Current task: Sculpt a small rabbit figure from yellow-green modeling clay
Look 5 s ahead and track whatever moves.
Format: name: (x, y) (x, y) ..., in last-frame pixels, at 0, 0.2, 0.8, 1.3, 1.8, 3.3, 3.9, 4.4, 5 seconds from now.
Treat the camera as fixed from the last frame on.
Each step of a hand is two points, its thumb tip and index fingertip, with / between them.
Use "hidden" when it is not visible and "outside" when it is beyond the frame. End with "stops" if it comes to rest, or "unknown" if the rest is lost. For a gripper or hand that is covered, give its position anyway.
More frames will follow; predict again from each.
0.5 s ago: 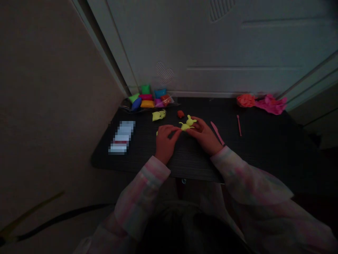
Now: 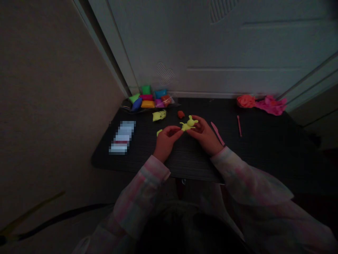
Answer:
left hand: (183, 131)/(181, 129) (184, 132)/(181, 131) (184, 132)/(182, 130) (184, 132)/(182, 131) (184, 132)/(182, 132) (183, 132)/(181, 132) (184, 134)/(184, 131) (185, 134)/(185, 132) (179, 131)/(181, 138)

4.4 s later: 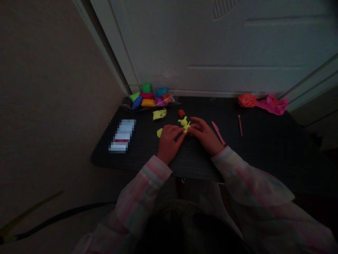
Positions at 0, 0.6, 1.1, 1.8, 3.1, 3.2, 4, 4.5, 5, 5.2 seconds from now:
yellow-green clay rabbit figure: (185, 125) (193, 125) (190, 129) (188, 124) (189, 127) (187, 128) (182, 123) stops
small yellow-green clay lump: (159, 133) (159, 133) (159, 133) (159, 133) (159, 133) (159, 132) (160, 133) (170, 134) (175, 138) (175, 138)
left hand: (185, 134)/(185, 131) (180, 130)/(182, 137) (187, 136)/(188, 137) (173, 129)/(177, 135) (157, 128)/(159, 126) (160, 130)/(161, 128) (164, 135)/(163, 125) (175, 137)/(175, 132) (178, 141)/(176, 141) (178, 141)/(176, 142)
right hand: (188, 129)/(189, 119) (194, 133)/(195, 112) (191, 135)/(192, 114) (188, 131)/(191, 118) (189, 133)/(188, 120) (189, 133)/(187, 120) (192, 130)/(190, 118) (186, 133)/(182, 128) (178, 143)/(175, 140) (178, 144)/(176, 142)

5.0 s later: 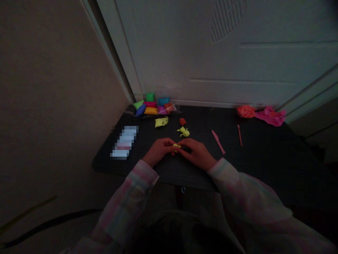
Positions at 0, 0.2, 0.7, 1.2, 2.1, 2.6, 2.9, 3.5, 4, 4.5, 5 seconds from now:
small yellow-green clay lump: (176, 146) (177, 146) (179, 149) (177, 146) (177, 147) (165, 135) stops
tiny yellow-green clay ball: hidden hidden (205, 129) (181, 146) (198, 137) (195, 132) (195, 134) (193, 137) (195, 135) (192, 132) (190, 136)
left hand: (179, 148)/(177, 148) (179, 148)/(178, 150) (181, 151)/(179, 152) (180, 146)/(179, 148) (181, 147)/(179, 150) (166, 137)/(168, 133) (167, 139)/(169, 136) (167, 138)/(169, 136) (167, 138)/(168, 135) (166, 137)/(167, 134) (164, 137)/(165, 133)
right hand: (179, 150)/(176, 147) (179, 151)/(178, 150) (202, 131)/(201, 126) (180, 150)/(174, 145) (190, 134)/(194, 140) (194, 132)/(190, 128) (189, 137)/(194, 141) (188, 138)/(192, 138) (195, 131)/(193, 139) (193, 132)/(191, 131) (193, 132)/(191, 135)

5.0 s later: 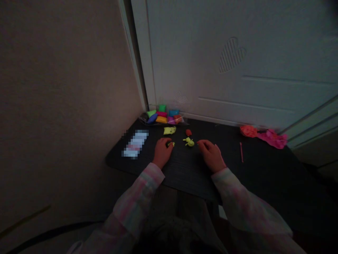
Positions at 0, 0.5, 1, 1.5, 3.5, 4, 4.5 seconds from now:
tiny yellow-green clay ball: (195, 147) (193, 150) (192, 153) hidden hidden hidden (197, 54)
left hand: (172, 144)/(173, 141) (169, 143)/(167, 139) (169, 144)/(167, 140) (161, 129)/(159, 127) unknown
right hand: (198, 143)/(196, 145) (191, 149)/(188, 154) (191, 149)/(191, 160) (217, 126)/(215, 133) unknown

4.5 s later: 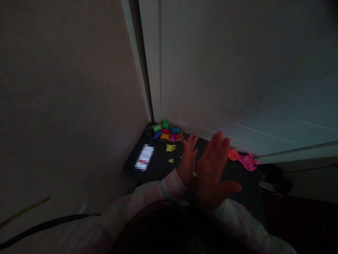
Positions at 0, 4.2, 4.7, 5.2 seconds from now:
tiny yellow-green clay ball: (194, 174) (193, 166) (191, 167) (196, 165)
left hand: (183, 142)/(193, 133) (185, 145)/(205, 146) (181, 138)/(208, 142) (198, 166)/(196, 157)
right hand: (244, 186)/(230, 141) (218, 160)/(214, 147) (192, 172)/(189, 164) (197, 169)/(196, 163)

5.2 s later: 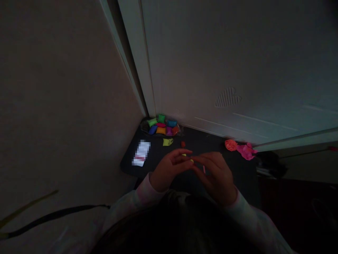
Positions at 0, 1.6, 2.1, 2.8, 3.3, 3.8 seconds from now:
yellow-green clay rabbit figure: hidden (182, 153) (182, 153) (183, 147) (181, 158) (183, 167)
tiny yellow-green clay ball: (192, 162) hidden hidden (191, 151) (196, 166) (200, 176)
left hand: (193, 163)/(192, 153) (179, 151)/(178, 150) (180, 149)/(178, 149) (181, 148)/(179, 145) (177, 160)/(180, 154) (178, 167)/(182, 161)
right hand: (193, 166)/(191, 160) (193, 157)/(193, 156) (186, 154)/(185, 153) (191, 152)/(187, 150) (195, 171)/(191, 163) (199, 183)/(198, 173)

